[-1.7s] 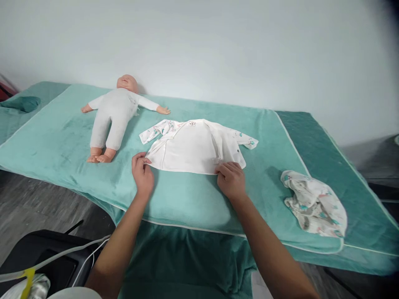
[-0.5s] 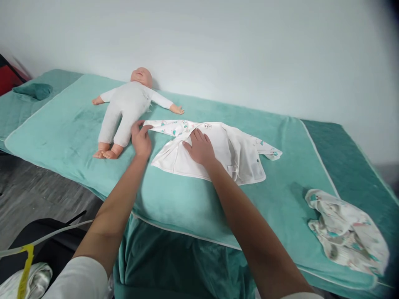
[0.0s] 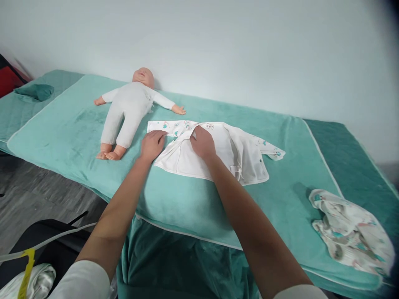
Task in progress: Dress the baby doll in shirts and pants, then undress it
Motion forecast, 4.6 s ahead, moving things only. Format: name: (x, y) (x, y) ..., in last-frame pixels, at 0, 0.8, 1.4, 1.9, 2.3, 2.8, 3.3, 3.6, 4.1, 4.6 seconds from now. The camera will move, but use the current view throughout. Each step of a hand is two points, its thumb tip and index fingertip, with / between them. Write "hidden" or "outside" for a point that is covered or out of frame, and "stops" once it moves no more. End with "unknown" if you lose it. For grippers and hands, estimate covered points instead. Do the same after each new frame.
left hand: (163, 137)/(168, 134) (180, 156)/(178, 148) (174, 154)/(172, 149) (172, 152)/(172, 151) (172, 153)/(173, 152) (174, 152)/(172, 147) (169, 148)/(168, 142) (156, 153)/(160, 146) (190, 171)/(188, 173) (187, 169)/(182, 176)
right hand: (192, 135)/(191, 129) (193, 126)/(194, 133) (185, 131)/(181, 126) (220, 148)/(215, 139) (220, 149)/(224, 138) (226, 152)/(232, 140) (234, 174)/(235, 162) (214, 160)/(216, 148) (197, 148)/(202, 137) (186, 164)/(188, 149)

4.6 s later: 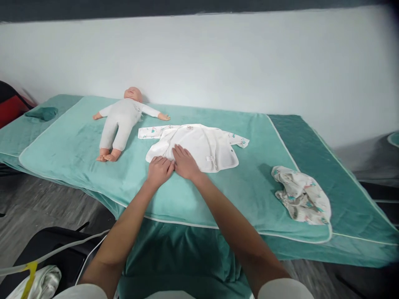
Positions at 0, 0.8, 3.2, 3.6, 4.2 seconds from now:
baby doll: (124, 116) (124, 116) (196, 139) stops
white patterned baby shirt: (193, 147) (193, 147) (221, 154) stops
left hand: (173, 162)/(170, 169) (169, 164)/(166, 173) (188, 147)/(188, 145) (181, 145)/(184, 148) (184, 145)/(184, 144)
right hand: (173, 160)/(174, 148) (189, 137)/(195, 130) (243, 136)/(248, 138) (240, 139)/(240, 138) (248, 131)/(247, 128)

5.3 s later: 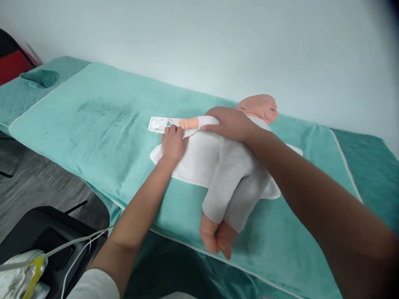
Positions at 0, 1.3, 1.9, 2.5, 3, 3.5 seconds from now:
baby doll: (240, 156) (237, 152) (224, 149) (210, 149) stops
white patterned baby shirt: (201, 156) (193, 159) (182, 161) (238, 177) (207, 160) (200, 152)
left hand: (186, 138)/(185, 132) (189, 134)/(192, 133) (191, 131)/(194, 131) (203, 116)/(205, 122) (213, 131)/(217, 131) (210, 123)/(214, 113)
right hand: (202, 126)/(204, 122) (281, 143)/(277, 154) (250, 143)/(253, 141) (232, 149)/(233, 142) stops

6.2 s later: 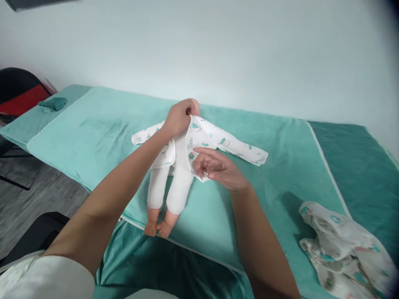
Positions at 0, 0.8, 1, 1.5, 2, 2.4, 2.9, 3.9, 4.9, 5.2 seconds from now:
white patterned baby shirt: (199, 141) (179, 146) (179, 145) (174, 147) (175, 146) (177, 144) (182, 145) (181, 145) (185, 146) (181, 146)
left hand: (190, 116)/(194, 116) (169, 168)/(171, 167) (169, 169)/(170, 165) (167, 172)/(173, 172) (170, 171)/(175, 171) (170, 169)/(172, 169) (134, 141)/(138, 131) (171, 177)/(178, 168) (153, 171)/(157, 164) (151, 171)/(156, 166)
right hand: (207, 176)/(194, 150) (193, 139)/(193, 133) (183, 127)/(191, 123) (180, 121)/(182, 119) (188, 121)/(185, 118) (198, 120)/(195, 117) (194, 118)/(192, 118) (190, 166)/(195, 156) (201, 183)/(206, 188) (197, 174)/(193, 161)

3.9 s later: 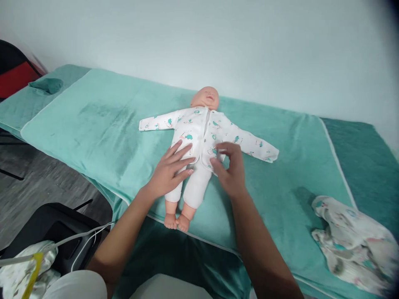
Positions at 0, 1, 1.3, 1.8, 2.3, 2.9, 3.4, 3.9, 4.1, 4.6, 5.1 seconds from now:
baby doll: (198, 144) (198, 144) (198, 144) (198, 144) (198, 144) (198, 144) (197, 144) (207, 126) stops
white patterned baby shirt: (201, 136) (200, 138) (199, 137) (199, 137) (197, 138) (197, 139) (198, 139) (208, 117) stops
white patterned baby pants: (354, 243) (354, 243) (354, 243) (354, 243) (354, 243) (354, 243) (354, 243) (354, 243) (354, 243) (333, 217) (242, 163)
left hand: (191, 170)/(197, 160) (166, 162)/(169, 156) (164, 163)/(169, 158) (161, 167)/(169, 160) (162, 166)/(168, 160) (159, 158)/(164, 153) (181, 132)/(183, 129) (188, 119)/(189, 111) (186, 125)/(186, 118) (175, 147)/(175, 141) (187, 184)/(187, 168)
right hand: (210, 158)/(217, 148) (216, 176)/(221, 181) (217, 167)/(214, 154) (209, 171)/(203, 158) (207, 116)/(214, 122) (235, 121)/(231, 130) (219, 138)/(221, 146) (228, 131)/(222, 124) (228, 135)/(227, 129) (324, 220)/(344, 209) (259, 158)/(243, 156)

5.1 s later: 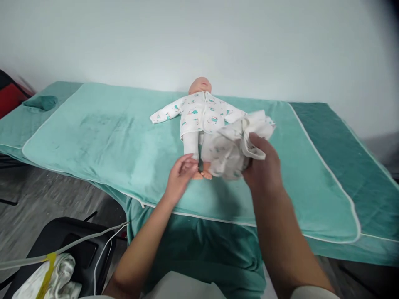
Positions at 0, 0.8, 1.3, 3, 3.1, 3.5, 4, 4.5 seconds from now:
white patterned baby pants: (236, 146) (166, 153) (178, 151) (181, 168) (186, 171) (179, 163) (178, 173) (192, 169)
left hand: (196, 165)/(193, 155) (153, 127)/(157, 138) (158, 117)/(136, 118) (189, 121)/(179, 128) (209, 142)/(194, 139) (183, 114)/(182, 122) (189, 130)/(185, 127) (196, 148)/(197, 143)
right hand: (248, 133)/(236, 136) (203, 150)/(212, 129) (192, 135)/(194, 130) (192, 152)/(209, 140) unknown

